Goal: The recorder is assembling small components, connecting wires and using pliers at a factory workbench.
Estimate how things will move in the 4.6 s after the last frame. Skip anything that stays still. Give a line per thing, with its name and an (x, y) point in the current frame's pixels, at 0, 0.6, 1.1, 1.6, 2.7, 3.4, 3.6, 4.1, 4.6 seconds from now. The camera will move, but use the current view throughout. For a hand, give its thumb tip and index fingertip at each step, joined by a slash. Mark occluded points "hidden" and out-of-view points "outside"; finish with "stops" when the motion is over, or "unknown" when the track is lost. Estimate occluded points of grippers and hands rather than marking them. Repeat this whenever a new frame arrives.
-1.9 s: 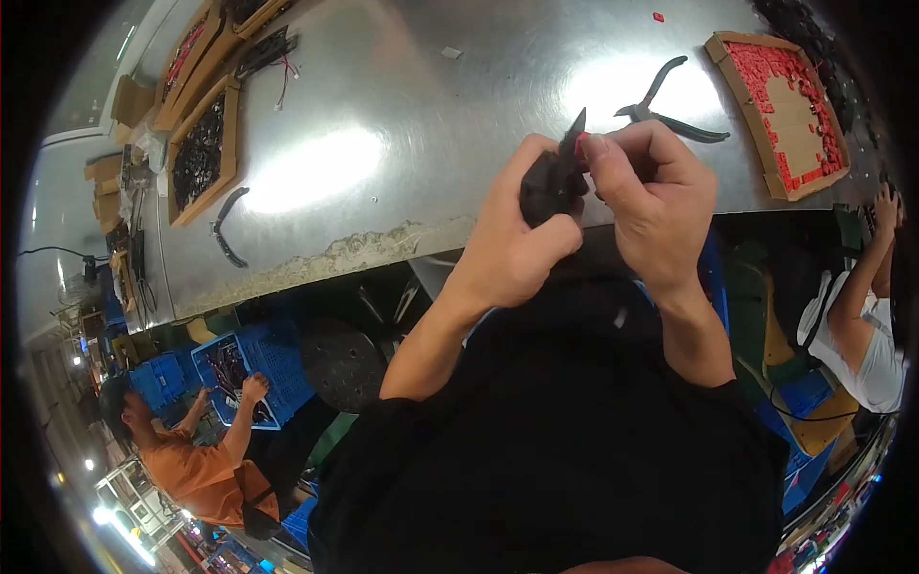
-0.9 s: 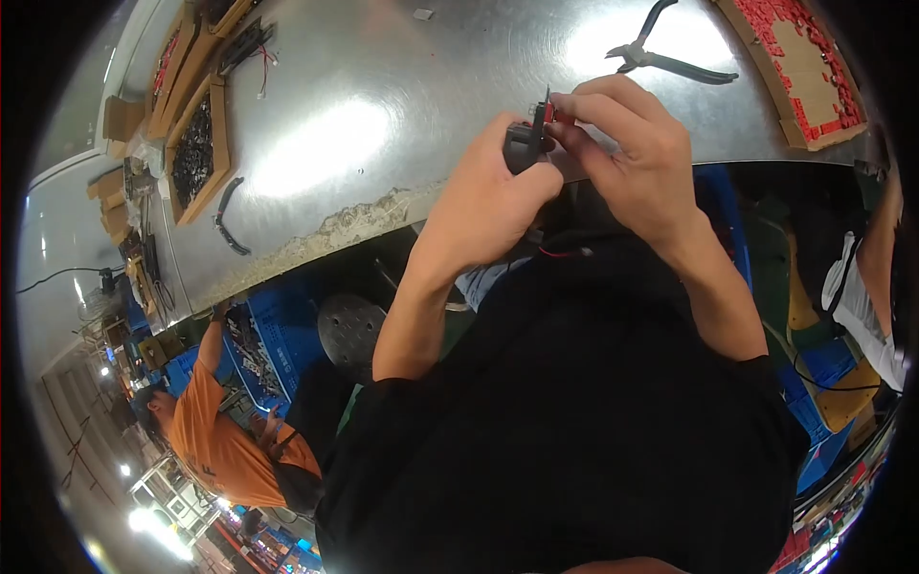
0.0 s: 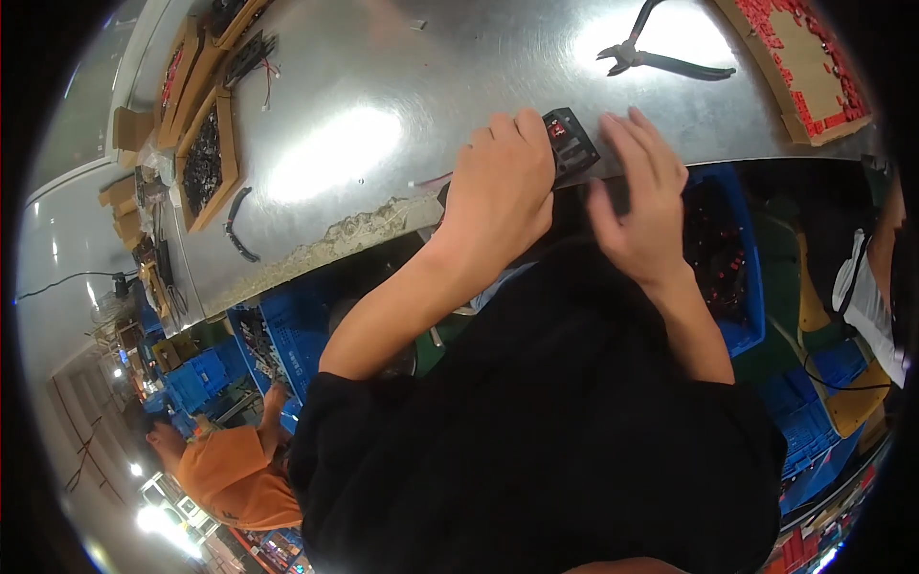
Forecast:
black plastic module with wires: (560, 148) (547, 159) (562, 155) (559, 168) (587, 135) (573, 150) (568, 145) (560, 108) (538, 126)
black-handled cutting pliers: (640, 55) (640, 55) (640, 55) (640, 55) (640, 55) (640, 55) (647, 70) (634, 86) hidden
left hand: (539, 178)/(525, 145) (560, 190)/(521, 148) (581, 177)/(534, 140) (580, 187)/(533, 147) (591, 159)/(546, 115) (601, 176)/(552, 128) (596, 164)/(541, 128) (579, 129)/(538, 107) (576, 148)/(525, 121)
right hand: (609, 182)/(611, 112) (799, 50)/(801, 43) (799, 60)/(802, 49) (585, 141)/(571, 123) (605, 120)/(593, 109) (617, 3)/(697, 2) outside (612, 13)/(645, 7) outside

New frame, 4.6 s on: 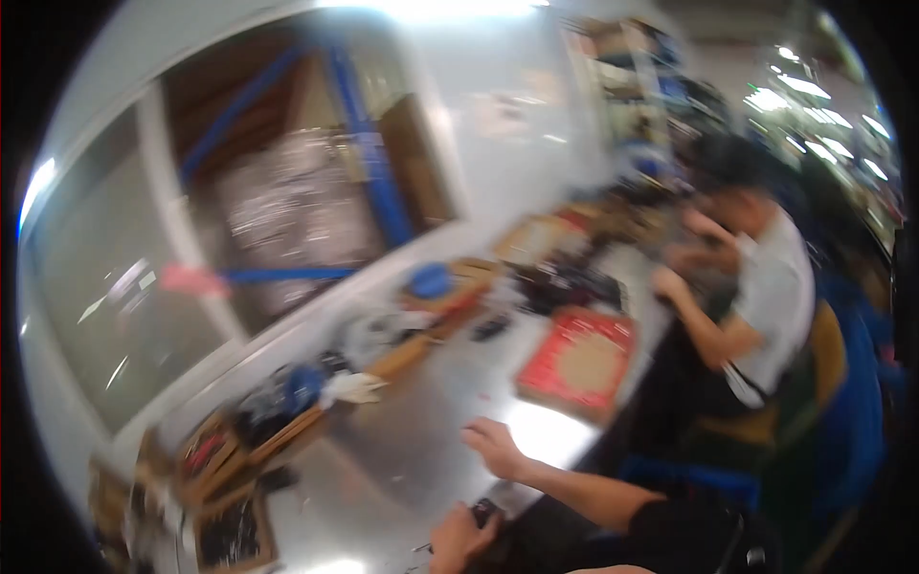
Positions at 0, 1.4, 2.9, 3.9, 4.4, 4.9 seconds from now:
black plastic module with wires: (482, 514) (500, 509) (501, 510) (497, 511) (486, 513) (487, 511)
black-handled cutting pliers: hidden (463, 482) (486, 487) (445, 497) (442, 504) (444, 505)
right hand: (470, 434)/(468, 427) (520, 423)/(488, 435) (516, 398)/(503, 401) (484, 417)/(470, 443) (451, 468)/(444, 478) (485, 423)/(466, 435)

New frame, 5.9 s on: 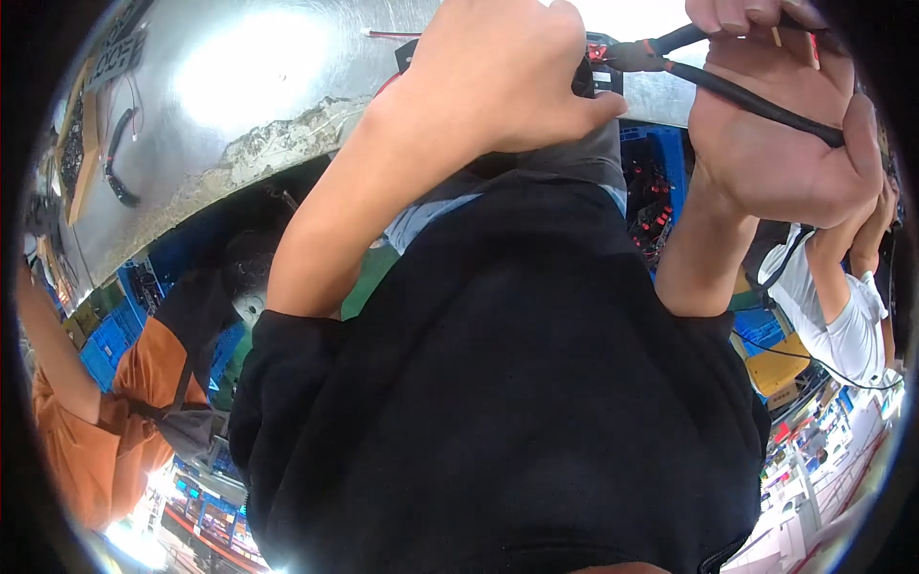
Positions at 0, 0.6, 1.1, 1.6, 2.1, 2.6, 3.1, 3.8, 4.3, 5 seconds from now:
black plastic module with wires: (595, 73) (608, 81) (593, 74) (559, 45) (590, 74) (595, 81) (596, 82) (599, 85) (593, 82) (591, 80)
black-handled cutting pliers: (659, 55) (709, 102) (720, 31) outside (664, 29) (652, 43) (652, 39) (636, 28) (647, 21) (656, 16)
left hand: (611, 91)/(539, 54) (629, 99)/(555, 59) (604, 102)/(553, 67) (575, 87)/(559, 46) (601, 102)/(531, 55) (613, 109)/(534, 54) (600, 104)/(538, 60) (607, 108)/(545, 58) (600, 108)/(543, 62) (599, 108)/(540, 49)

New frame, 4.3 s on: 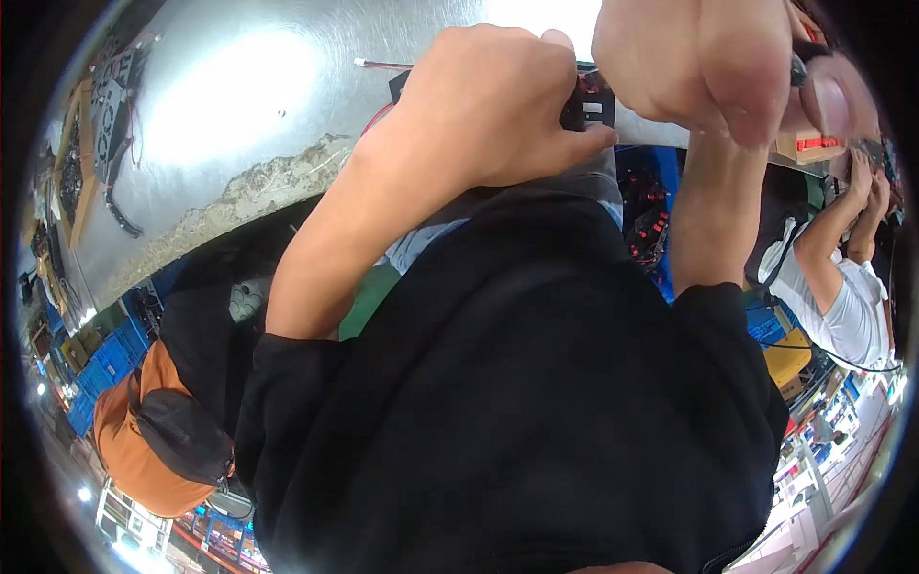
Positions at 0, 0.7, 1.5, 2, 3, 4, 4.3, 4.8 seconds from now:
black-handled cutting pliers: (640, 55) (645, 41) (655, 64) (666, 100) (650, 100) (653, 100) (647, 83) (656, 67)

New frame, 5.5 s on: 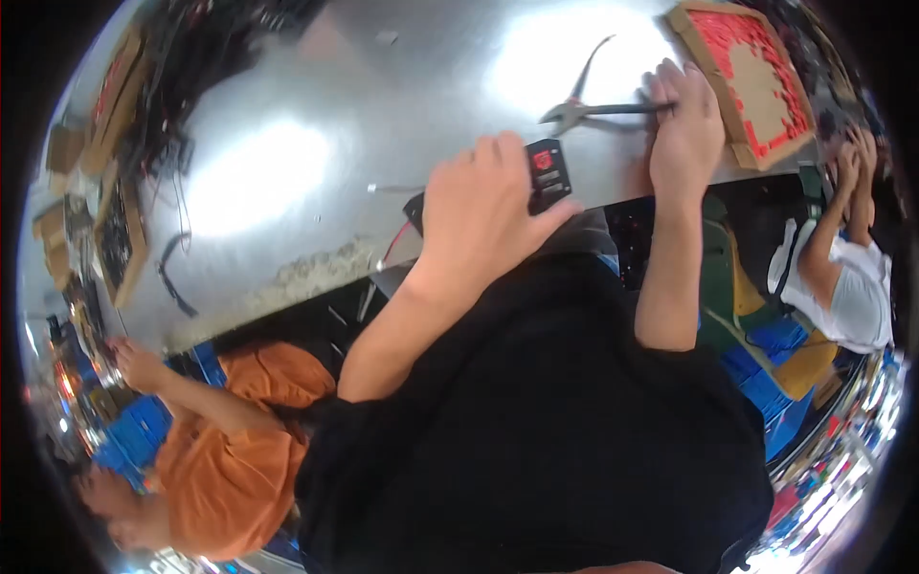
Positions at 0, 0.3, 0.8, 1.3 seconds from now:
black plastic module with wires: (540, 177) (608, 172) hidden hidden
small red plastic cap: (541, 159) (605, 142) hidden hidden
left hand: (569, 211)/(512, 166) (620, 239)/(595, 131) (546, 185)/(531, 162) (510, 179)/(497, 171)
right hand: (697, 78)/(691, 65) (617, 218)/(631, 144) (722, 254)/(732, 245) (792, 62)/(807, 82)

